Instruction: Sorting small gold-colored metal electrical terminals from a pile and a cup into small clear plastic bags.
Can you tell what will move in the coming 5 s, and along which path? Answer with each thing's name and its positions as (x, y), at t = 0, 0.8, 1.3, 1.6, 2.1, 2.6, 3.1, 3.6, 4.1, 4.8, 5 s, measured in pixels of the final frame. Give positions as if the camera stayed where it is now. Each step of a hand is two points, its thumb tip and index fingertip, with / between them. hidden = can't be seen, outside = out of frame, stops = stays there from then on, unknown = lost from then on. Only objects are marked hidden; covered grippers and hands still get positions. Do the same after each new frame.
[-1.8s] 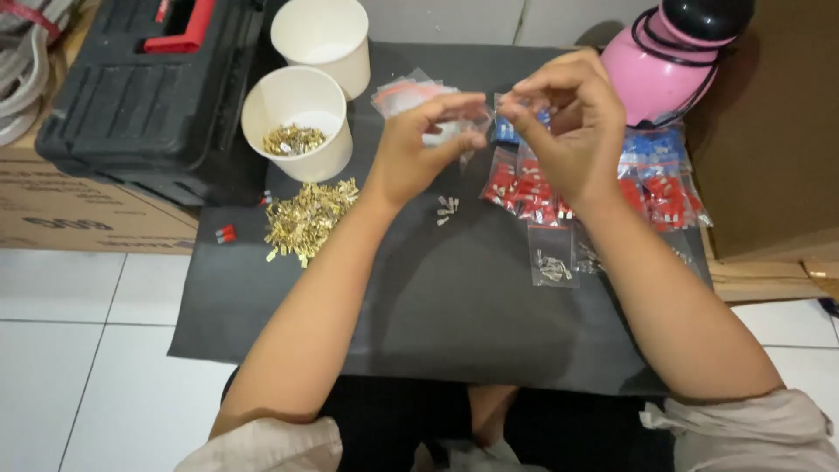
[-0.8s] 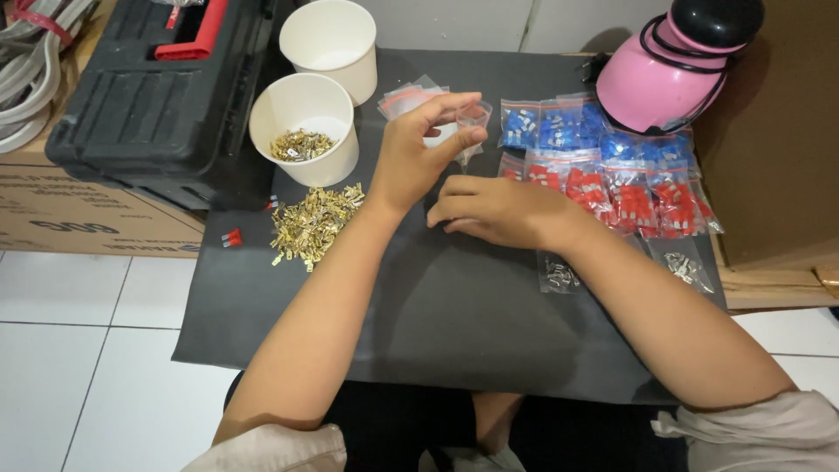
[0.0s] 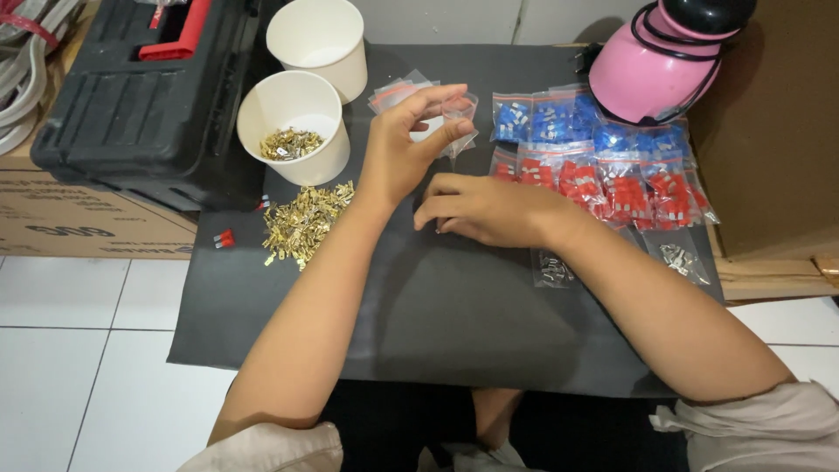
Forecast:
small clear zip bag with red strip: (459, 122) (470, 135) (454, 120) (453, 118) (454, 118) (454, 118) (468, 136) (456, 120) stops
small silver terminal: hidden hidden hidden hidden hidden hidden hidden hidden hidden (457, 219) (459, 183)
left hand: (470, 123)/(465, 91) (481, 140)/(485, 106) (464, 118)/(461, 88) (463, 117)/(460, 86) (462, 117)/(459, 85) (463, 116)/(459, 86) (482, 142)/(482, 106) (465, 119)/(464, 89) (466, 119)/(465, 88) (472, 116)/(461, 80) (472, 115)/(459, 79)
right hand: (448, 223)/(422, 228) (490, 104)/(487, 106) (446, 220)/(424, 210) (448, 214)/(420, 205) (446, 203)/(421, 204) (451, 211)/(425, 208) (488, 105)/(490, 97) (461, 198)/(442, 183) (465, 209)/(434, 194) (468, 213)/(430, 184) (472, 186)/(450, 145)

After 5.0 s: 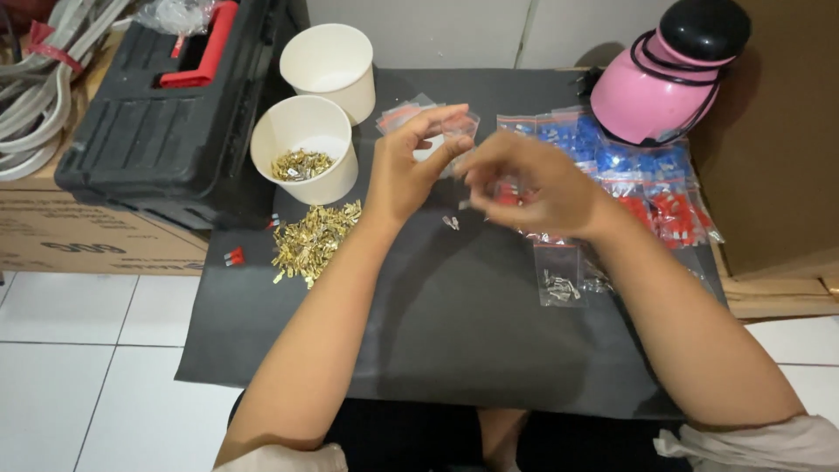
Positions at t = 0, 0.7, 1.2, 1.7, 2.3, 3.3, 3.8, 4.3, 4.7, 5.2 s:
small clear zip bag with red strip: (459, 139) (463, 145) (455, 142) (451, 139) (475, 154) (448, 132) (475, 160) (462, 145) (465, 109) (489, 122)
left hand: (476, 139)/(464, 105) (480, 146)/(470, 113) (474, 139)/(464, 108) (469, 134)/(459, 103) (491, 161)/(481, 125) (462, 131)/(454, 101) (489, 165)/(485, 127) (446, 117)/(465, 84) (468, 139)/(460, 112) (476, 150)/(466, 119)
right hand: (477, 207)/(455, 169) (475, 176)/(481, 160) (456, 234)/(438, 202) (460, 207)/(444, 194) (480, 139)/(484, 113) (462, 226)/(441, 182) (490, 140)/(513, 96) (469, 168)/(482, 108) (482, 139)/(500, 102) (487, 129)/(496, 113)

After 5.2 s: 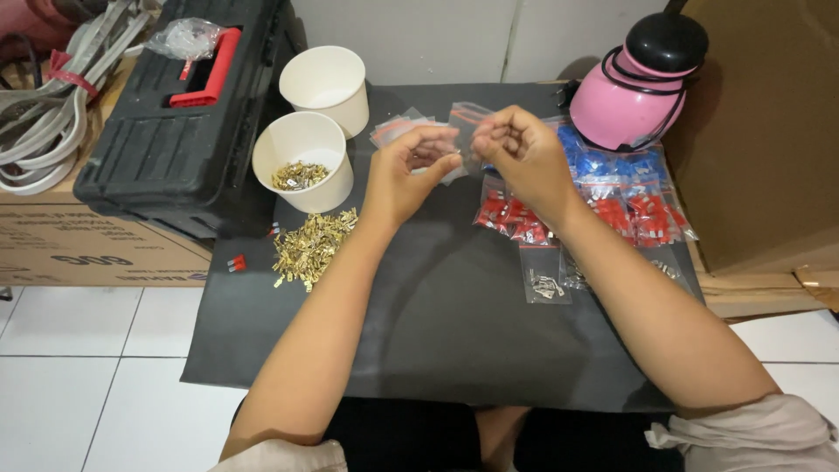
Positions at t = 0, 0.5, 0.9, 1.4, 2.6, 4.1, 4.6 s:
small clear zip bag with red strip: (473, 132) (455, 163) (459, 171) (456, 161) (458, 175) (470, 276) (508, 266)
left hand: (463, 159)/(453, 130) (460, 148)/(457, 139) (461, 155)/(457, 155) (452, 154)/(445, 153) (462, 157)/(456, 155) (472, 304)/(481, 281) (525, 295)/(520, 267)
right hand: (472, 139)/(480, 125) (464, 148)/(468, 143) (461, 158)/(465, 158) (472, 153)/(478, 148) (465, 158)/(470, 153) (607, 279)/(599, 273) (634, 287)/(633, 266)

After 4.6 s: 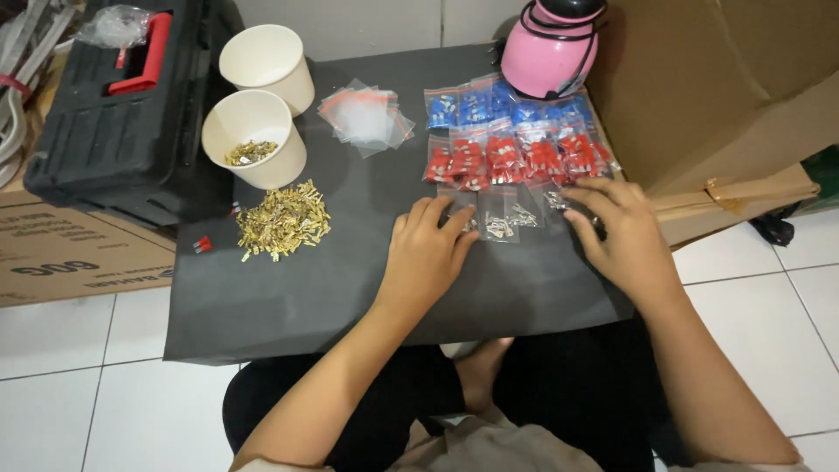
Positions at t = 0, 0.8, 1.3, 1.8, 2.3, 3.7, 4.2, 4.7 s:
left hand: (476, 235)/(469, 211) (484, 244)/(485, 205) (272, 228)/(277, 202) (258, 238)/(269, 220) (265, 237)/(268, 228) (258, 219)/(264, 210) (278, 222)/(275, 208) (246, 220)/(255, 216)
right hand: (568, 214)/(565, 195) (533, 221)/(522, 199) (333, 206)/(311, 189) (280, 202)/(273, 194) (301, 226)/(297, 220) (287, 191)/(281, 190) (294, 190)/(286, 195) (284, 204)/(288, 203)

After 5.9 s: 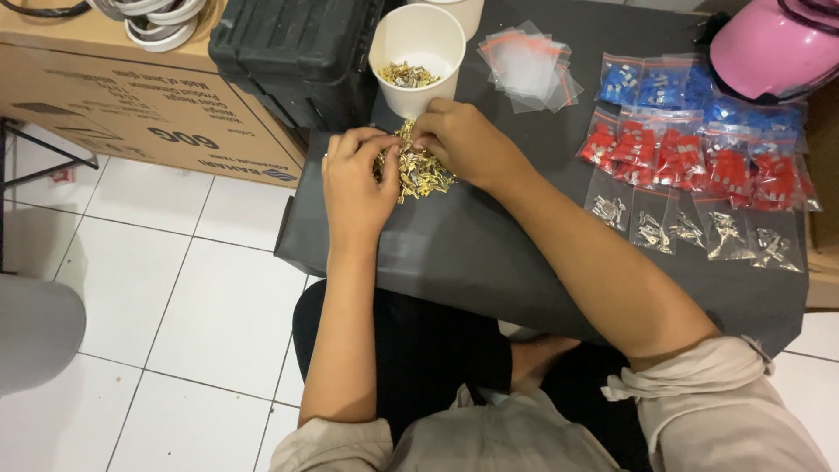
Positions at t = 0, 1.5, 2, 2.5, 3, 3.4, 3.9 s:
small silver spade terminal: hidden hidden hidden (525, 192) (534, 171) hidden hidden
small silver spade terminal: hidden hidden hidden (511, 183) (530, 164) (543, 150) hidden
left hand: (394, 151)/(400, 147) (394, 143)/(394, 137) (419, 157)/(419, 163) (501, 194)/(496, 190) (524, 180)/(515, 178) (542, 157)/(532, 158) (503, 159)/(517, 153)
right hand: (417, 146)/(422, 144) (419, 140)/(408, 136) (452, 138)/(447, 132) (536, 205)/(539, 164) (534, 178)/(541, 182) (547, 164)/(555, 170) (519, 170)/(520, 166)

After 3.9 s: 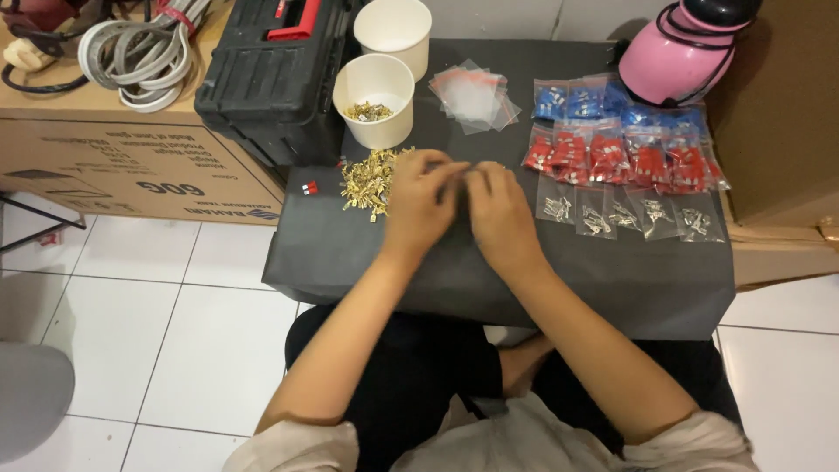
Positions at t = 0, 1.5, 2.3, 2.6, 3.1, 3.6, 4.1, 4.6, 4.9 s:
left hand: (456, 175)/(466, 168) (365, 166)/(370, 161) (364, 161)/(366, 159) (363, 162)/(366, 158) (375, 163)/(375, 160) (368, 163)/(367, 164) (362, 157)/(361, 164) stops
right hand: (473, 184)/(473, 180) (392, 166)/(390, 167) (384, 166)/(389, 163) (383, 162)/(391, 162) (383, 154)/(385, 149) (383, 159)/(382, 152) (392, 167)/(386, 150) (395, 183)/(383, 160) (395, 171)/(386, 148)

